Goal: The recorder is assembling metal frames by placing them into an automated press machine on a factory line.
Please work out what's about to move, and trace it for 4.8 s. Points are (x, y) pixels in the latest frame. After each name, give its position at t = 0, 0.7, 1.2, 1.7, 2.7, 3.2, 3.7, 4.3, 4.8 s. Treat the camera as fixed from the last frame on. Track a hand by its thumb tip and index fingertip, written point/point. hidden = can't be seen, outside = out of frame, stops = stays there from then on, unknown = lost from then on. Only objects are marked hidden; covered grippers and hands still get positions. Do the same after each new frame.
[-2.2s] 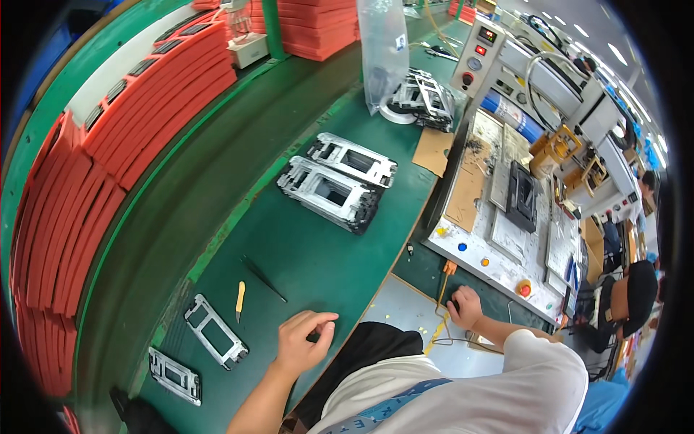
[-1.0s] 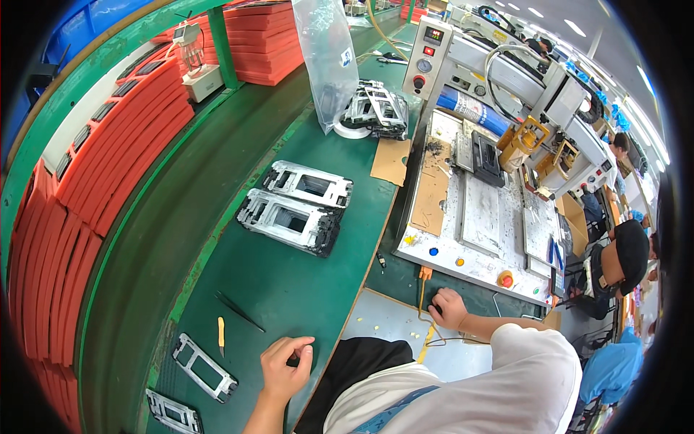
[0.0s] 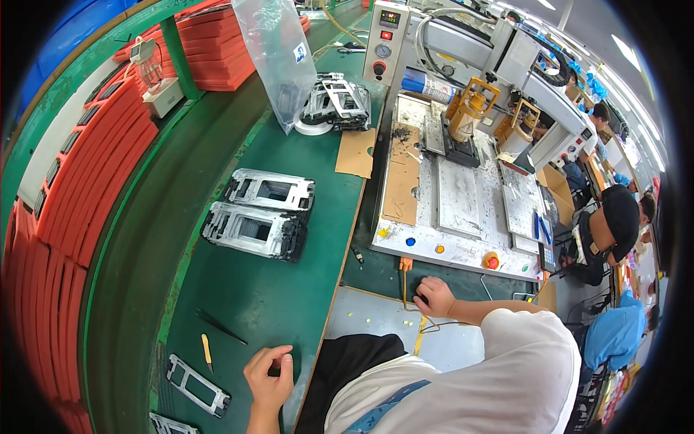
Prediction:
left hand: (285, 356)/(287, 350) (293, 351)/(295, 346) (299, 341)/(302, 336) (300, 335)/(304, 329) (301, 335)/(305, 329) (300, 338)/(303, 332) (301, 337)/(304, 332) (301, 340)/(305, 335) (299, 350)/(301, 344)
right hand: (417, 300)/(423, 296) (420, 296)/(425, 293) (415, 287)/(421, 280) (416, 285)/(420, 276) (415, 281)/(420, 271) (420, 279)/(425, 269) (420, 280)/(423, 270) (413, 291)/(424, 286) (423, 292)/(428, 291)

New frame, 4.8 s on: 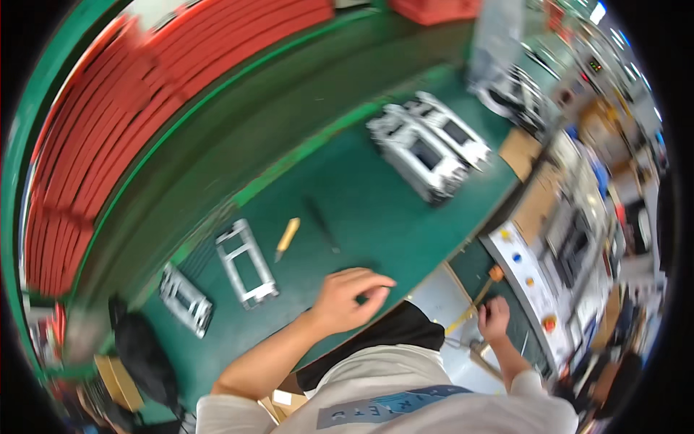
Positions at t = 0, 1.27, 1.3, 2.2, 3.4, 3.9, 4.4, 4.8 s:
black cover plate: (575, 250) hidden hidden hidden (599, 257) (592, 301) hidden hidden
silver metal frame: hidden hidden hidden hidden (575, 245) (572, 241) (510, 198) (407, 149)
left hand: (382, 290)/(390, 285) (393, 281)/(398, 278) (393, 281)/(398, 279) (391, 282)/(397, 278) (356, 279)/(362, 275) (368, 279)/(374, 274) (399, 277)/(403, 275) (407, 274)/(410, 272)
right hand: (483, 309)/(488, 311) (487, 298)/(492, 301) (488, 299)/(492, 302) (485, 301)/(491, 298) (605, 248)/(599, 261) (578, 233)/(578, 235) (561, 240)/(564, 228) (559, 203)/(557, 187)

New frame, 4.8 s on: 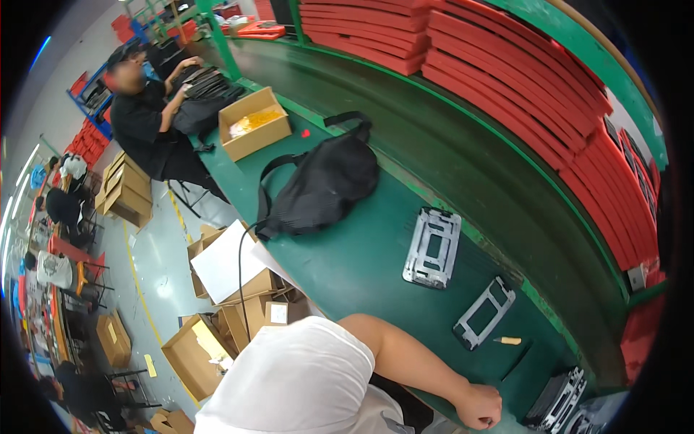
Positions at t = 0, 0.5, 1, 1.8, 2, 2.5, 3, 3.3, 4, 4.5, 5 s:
silver metal frame: (559, 386) (578, 262) (542, 236) stops
right hand: outside (583, 271)/(586, 269) (551, 273)/(559, 269) (569, 394)/(579, 379) (566, 383)/(582, 365) (556, 392)/(578, 375) (572, 390)/(576, 378) (570, 398)/(575, 385) (567, 390)/(588, 372) (500, 398)/(496, 400) unknown

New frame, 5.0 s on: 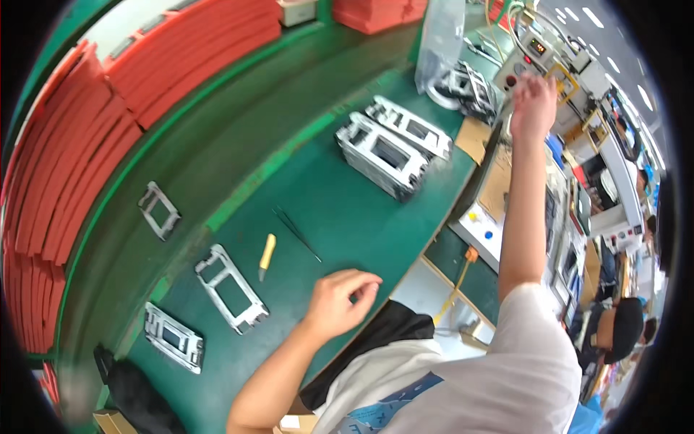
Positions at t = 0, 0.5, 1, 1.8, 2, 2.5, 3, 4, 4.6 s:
black cover plate: hidden hidden hidden hidden (572, 262) (572, 262) (572, 262) (568, 270) (547, 216)
silver metal frame: (410, 126) (410, 126) (391, 114) (509, 219) (529, 236) (535, 217) (534, 211) (535, 218) hidden
left hand: (373, 285)/(379, 283) (376, 278)/(379, 277) (379, 269)/(383, 267) (359, 294)/(363, 291) (353, 290)/(358, 286) (347, 292)/(351, 290) stops
right hand: (540, 80)/(552, 74) (390, 133)/(373, 123) (379, 131)/(368, 126) (516, 208)/(512, 197) (539, 230)/(536, 221) (537, 215)/(543, 209) (531, 223)/(542, 208) (570, 263)/(577, 268) (537, 219)/(540, 234)

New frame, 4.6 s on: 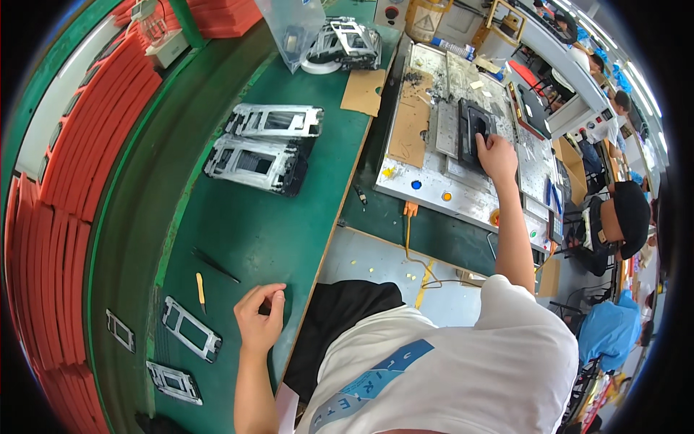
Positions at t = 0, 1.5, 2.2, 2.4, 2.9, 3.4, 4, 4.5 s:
left hand: (279, 292)/(280, 287) (308, 256)/(303, 245) (324, 197)/(279, 183) (325, 238)/(291, 208) (321, 252)/(319, 252) (330, 250)/(318, 259) unknown
right hand: (478, 138)/(488, 152) (392, 234)/(393, 226) (423, 234)/(433, 238) (429, 234)/(434, 226) (398, 234)/(412, 239) stops

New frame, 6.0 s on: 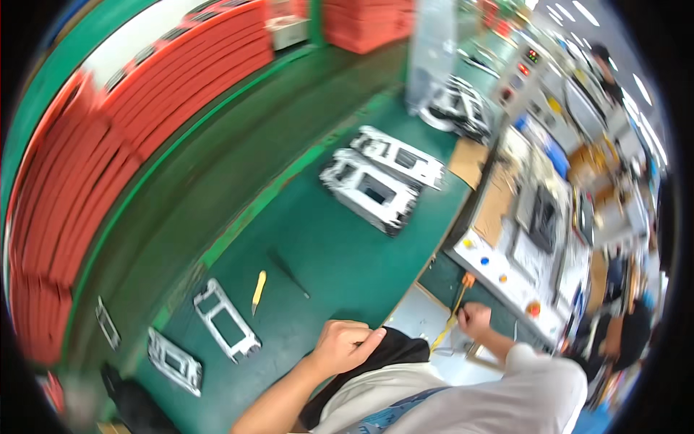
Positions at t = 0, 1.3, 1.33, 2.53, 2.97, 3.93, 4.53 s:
black cover plate: (545, 217) (542, 232) (542, 231) hidden hidden hidden hidden
silver metal frame: hidden hidden hidden (548, 220) (251, 182) (206, 219) (206, 219)
silver metal frame: (369, 189) (369, 189) (369, 189) (369, 189) (369, 189) (369, 195) (550, 257)
left hand: (379, 330)/(362, 347) (369, 329)/(370, 331) (369, 329)/(370, 331) (371, 324)/(370, 325) (388, 324)/(385, 326) (381, 327)/(378, 328) (385, 332)/(381, 332)
right hand: (461, 312)/(467, 317) (547, 221)/(548, 236) (546, 219)/(547, 233) (553, 208)/(555, 203) (262, 156)/(263, 153) (367, 186)/(355, 179) (557, 240)/(555, 231)

